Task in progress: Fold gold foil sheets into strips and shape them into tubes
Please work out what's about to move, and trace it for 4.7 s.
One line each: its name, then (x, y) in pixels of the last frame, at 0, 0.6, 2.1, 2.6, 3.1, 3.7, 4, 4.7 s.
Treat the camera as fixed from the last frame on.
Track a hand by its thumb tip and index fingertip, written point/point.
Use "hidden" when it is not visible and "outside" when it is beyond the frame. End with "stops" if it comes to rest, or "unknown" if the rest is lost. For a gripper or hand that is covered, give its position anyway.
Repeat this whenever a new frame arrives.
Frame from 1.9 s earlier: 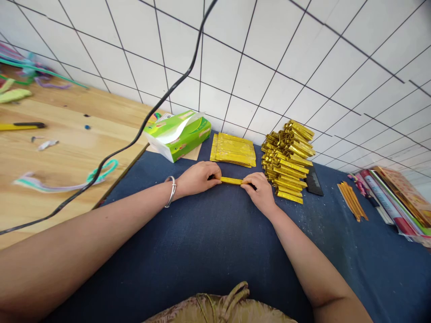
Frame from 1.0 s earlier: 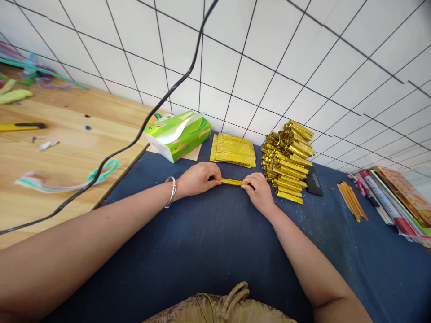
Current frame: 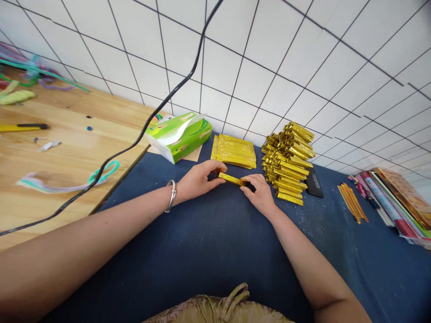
folded gold foil tube: (231, 179) (235, 192) (303, 162) (304, 164) hidden hidden hidden hidden
left hand: (224, 181)/(226, 173) (237, 198)/(238, 192) (226, 178)/(225, 170) (225, 178)/(225, 171) (225, 177)/(225, 172) (225, 177)/(225, 172) stops
right hand: (243, 188)/(241, 181) (238, 195)/(233, 189) (320, 165)/(325, 155) (324, 163)/(323, 155) (299, 165)/(296, 158) (240, 180)/(244, 162) (240, 180)/(242, 165) (255, 174)/(251, 167)

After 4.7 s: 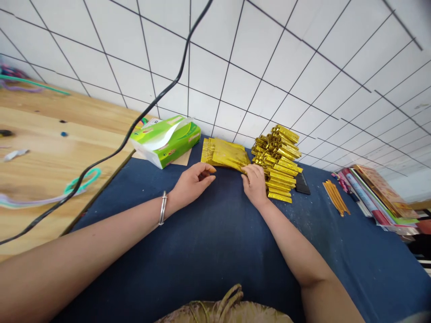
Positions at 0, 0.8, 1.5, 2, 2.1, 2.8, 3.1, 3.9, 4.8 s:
gold foil sheet with tan paper backing: (229, 154) (228, 156) (229, 158) (229, 165) (230, 168) (233, 170) (232, 173) (232, 173) (224, 195)
left hand: (214, 177)/(214, 172) (214, 175)/(214, 169) (214, 175)/(213, 170) (202, 176)/(212, 162) (202, 179)/(216, 167) (218, 180)/(221, 171) (217, 178)/(218, 170) (213, 173)/(213, 170) (219, 197)/(228, 186)
right hand: (245, 175)/(241, 169) (233, 181)/(232, 169) (233, 181)/(231, 170) (237, 181)/(235, 171) (237, 182)/(235, 172) (234, 192)/(237, 169) (243, 183)/(243, 165) (248, 182)/(250, 170) (237, 186)/(247, 167)

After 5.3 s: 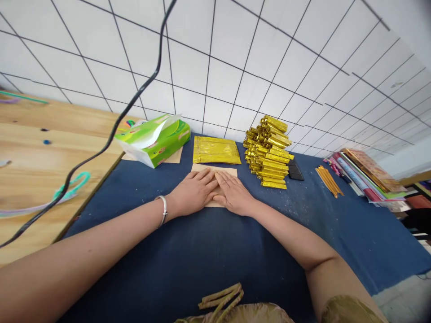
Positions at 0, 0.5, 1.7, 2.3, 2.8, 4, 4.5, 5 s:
gold foil sheet with tan paper backing: (215, 186) (215, 185) (212, 186) (213, 185) (214, 184) (215, 175) stops
left hand: (216, 193)/(222, 180) (215, 195)/(219, 176) (214, 190)/(217, 174) (192, 175)/(198, 178) (193, 178)/(198, 177) (194, 174)/(199, 175) (197, 179)/(195, 177) (197, 177)/(196, 174)

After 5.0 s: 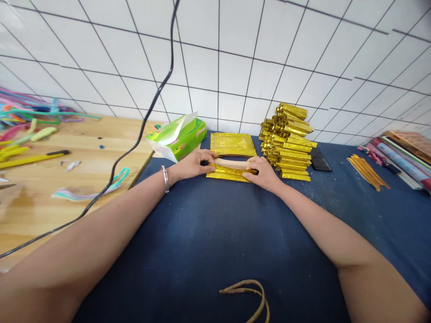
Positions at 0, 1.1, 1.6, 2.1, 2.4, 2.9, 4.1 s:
gold foil sheet with tan paper backing: (231, 170) (232, 164) (235, 161) (234, 164) (234, 165) (233, 172) (237, 175)
left hand: (215, 170)/(213, 168) (219, 158)/(217, 147) (216, 155)/(217, 146) (217, 156)/(217, 147) (217, 155)/(217, 148) (217, 161)/(221, 159) (230, 180)/(237, 172)
right hand: (245, 175)/(247, 173) (250, 169)/(251, 171) (253, 164)/(255, 155) (256, 162)/(256, 168) (257, 161)/(261, 170) (251, 166)/(258, 175) (251, 169)/(254, 162)

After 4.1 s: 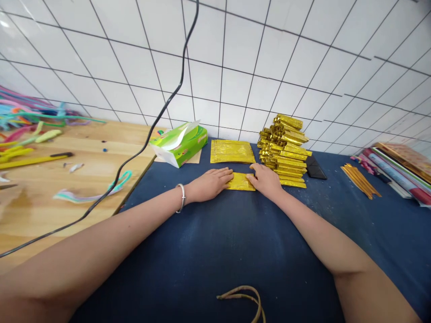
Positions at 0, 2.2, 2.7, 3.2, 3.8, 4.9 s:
right hand: (249, 176)/(252, 169) (236, 158)/(230, 151) (238, 164)/(235, 156) (234, 168)/(237, 157) (232, 175)/(231, 161) (233, 178)/(236, 165)

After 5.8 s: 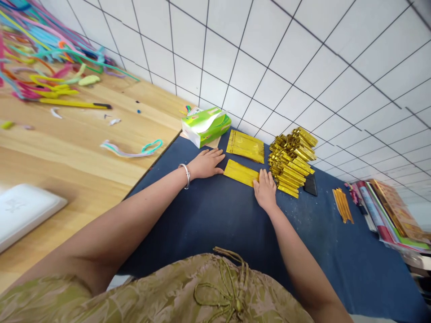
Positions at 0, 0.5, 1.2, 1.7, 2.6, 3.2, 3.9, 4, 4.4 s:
gold foil sheet with tan paper backing: (241, 173) (243, 177) (235, 172) (234, 174) (233, 177) (232, 176) (232, 176) (232, 176) (236, 177)
left hand: (225, 170)/(227, 156) (230, 170)/(233, 159) (219, 177)/(222, 180) (217, 183)/(220, 184) (218, 182)/(216, 176) (221, 198)/(229, 192) (222, 202)/(222, 194) (221, 200)/(219, 195) (222, 193)/(221, 183)
right hand: (256, 181)/(261, 170) (257, 184)/(262, 172) (249, 190)/(246, 187) (245, 194)/(242, 193) (245, 189)/(244, 187) (247, 189)/(246, 184) (228, 212)/(230, 190) (229, 213)/(233, 190) (233, 213)/(237, 203)

